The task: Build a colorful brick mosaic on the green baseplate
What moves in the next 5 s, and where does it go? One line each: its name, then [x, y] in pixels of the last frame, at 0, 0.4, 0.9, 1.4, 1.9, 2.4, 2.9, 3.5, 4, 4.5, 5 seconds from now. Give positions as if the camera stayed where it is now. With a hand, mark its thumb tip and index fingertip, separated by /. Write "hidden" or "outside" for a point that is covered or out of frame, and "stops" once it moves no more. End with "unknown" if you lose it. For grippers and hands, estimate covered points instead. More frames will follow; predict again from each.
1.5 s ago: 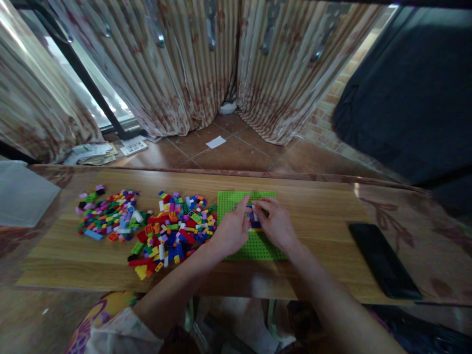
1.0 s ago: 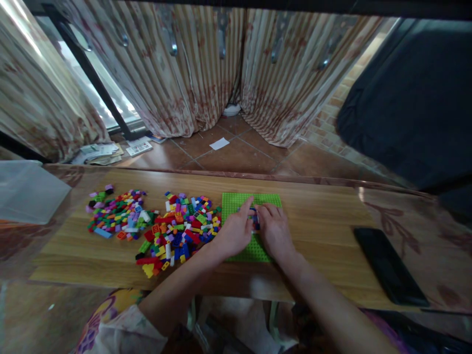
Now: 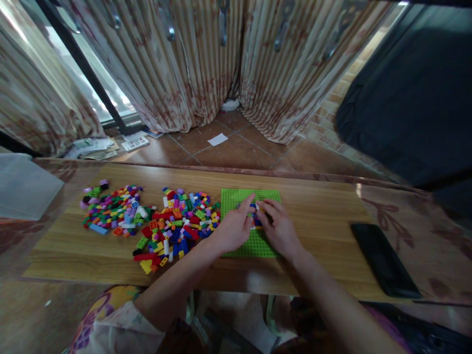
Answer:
orange square brick: hidden hidden [213, 242] [213, 242] [213, 242] [213, 245] [254, 202] [253, 206] stops
left hand: [250, 219]/[255, 193] [251, 220]/[256, 196] [219, 204]/[223, 187] [193, 191]/[196, 179] [209, 207]/[219, 201] [216, 209]/[225, 207] [232, 212]/[238, 199] [243, 219]/[250, 209] [244, 220]/[251, 209] [244, 219]/[250, 207] [225, 201]/[231, 191]
right hand: [258, 212]/[255, 203] [258, 214]/[256, 205] [265, 210]/[259, 199] [266, 205]/[260, 198] [225, 245]/[218, 238] [214, 250]/[207, 244] [254, 206]/[251, 198] [258, 203]/[252, 199] [255, 203]/[251, 206] [253, 203]/[251, 204] [280, 188]/[274, 189]

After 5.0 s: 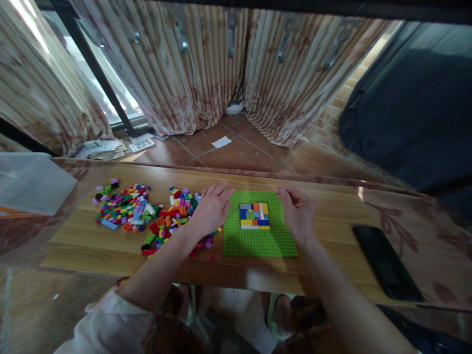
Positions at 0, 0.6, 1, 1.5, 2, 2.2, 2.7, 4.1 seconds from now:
left hand: [230, 201]/[236, 192] [210, 191]/[218, 183] [214, 194]/[221, 186] [221, 199]/[229, 194] [191, 182]/[198, 176] [166, 170]/[171, 164] [121, 159]/[128, 154] [139, 167]/[146, 165]
right hand: [283, 190]/[277, 190] [222, 237]/[218, 232] [220, 234]/[216, 230] [223, 230]/[216, 229] [225, 233]/[219, 233] [224, 235]/[220, 233] [219, 234]/[218, 232] [172, 229]/[176, 217]

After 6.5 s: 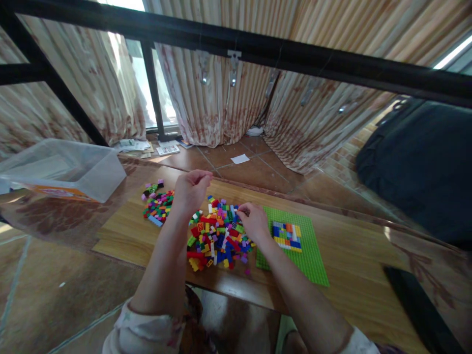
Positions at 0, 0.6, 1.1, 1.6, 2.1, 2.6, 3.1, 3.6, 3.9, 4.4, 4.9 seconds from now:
left hand: [211, 177]/[213, 176] [286, 237]/[291, 229] [292, 249]/[294, 233] [295, 249]/[294, 232] [296, 252]/[291, 229] [296, 254]/[291, 231] [286, 230]/[283, 218] [264, 204]/[262, 197] [260, 202]/[259, 194] [259, 203]/[259, 196] [248, 193]/[248, 187]
right hand: [238, 211]/[237, 212] [308, 230]/[302, 228] [294, 231]/[288, 232] [301, 227]/[297, 224] [294, 228]/[295, 223] [292, 228]/[292, 223] [326, 216]/[318, 217] [289, 242]/[282, 238] [269, 252]/[260, 247] [259, 250]/[252, 246] [256, 261]/[252, 254]

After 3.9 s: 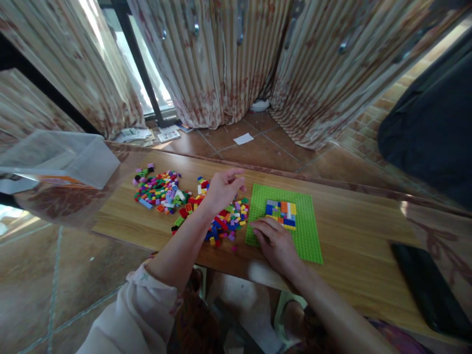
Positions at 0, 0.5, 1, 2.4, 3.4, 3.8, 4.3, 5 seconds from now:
small magenta brick: [235, 249] [235, 249] [235, 249] [244, 233] hidden hidden hidden hidden
long red brick: hidden hidden hidden hidden hidden hidden [217, 223] [282, 211]
left hand: [245, 180]/[246, 172] [244, 181]/[246, 173] [231, 171]/[232, 164] [225, 168]/[227, 162] [224, 170]/[226, 163] [222, 168]/[225, 162] [215, 166]/[219, 159] [281, 207]/[280, 217]
right hand: [256, 230]/[248, 226] [246, 228]/[241, 225] [241, 239]/[236, 233] [245, 235]/[242, 235] [245, 234]/[240, 233] [243, 234]/[238, 230] [223, 227]/[218, 222] [284, 218]/[279, 210]

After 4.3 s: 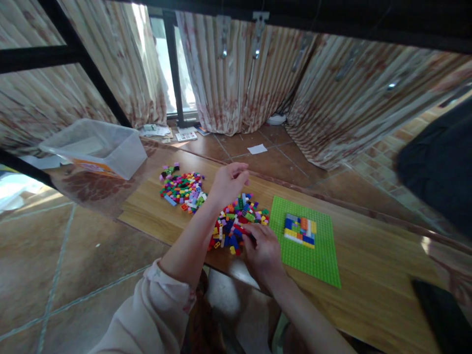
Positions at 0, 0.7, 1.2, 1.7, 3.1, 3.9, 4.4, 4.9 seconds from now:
long red brick: [240, 229] [322, 228] [325, 224] [338, 225] [320, 232] [323, 231] [311, 222] [307, 224]
left hand: [247, 174]/[250, 168] [309, 224]/[306, 234] [305, 229]/[298, 237] [274, 222]/[262, 229] [269, 218]/[264, 223] [285, 233]/[288, 225] stops
right hand: [245, 235]/[240, 228] [310, 235]/[306, 227] [317, 233]/[309, 225] [335, 230]/[324, 227] [320, 233]/[314, 232] [321, 235]/[317, 232] [308, 225]/[304, 223] [304, 227]/[300, 224]

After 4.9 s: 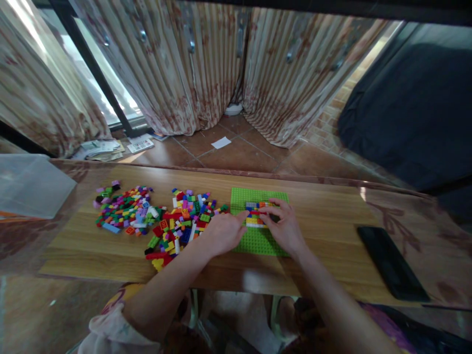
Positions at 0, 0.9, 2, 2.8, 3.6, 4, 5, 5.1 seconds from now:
green baseplate: [261, 221] [261, 221] [261, 221] [265, 220] [265, 230] [266, 230] [260, 239] [260, 238]
left hand: [244, 228]/[245, 216] [249, 230]/[251, 211] [247, 222]/[247, 207] [232, 211]/[234, 199] [218, 199]/[219, 188] [219, 201]/[220, 192] stops
right hand: [262, 214]/[259, 212] [267, 207]/[269, 202] [289, 199]/[281, 195] [246, 233]/[253, 207] [258, 225]/[254, 215] [260, 226]/[256, 211] [258, 231]/[254, 219] [258, 230]/[254, 219]

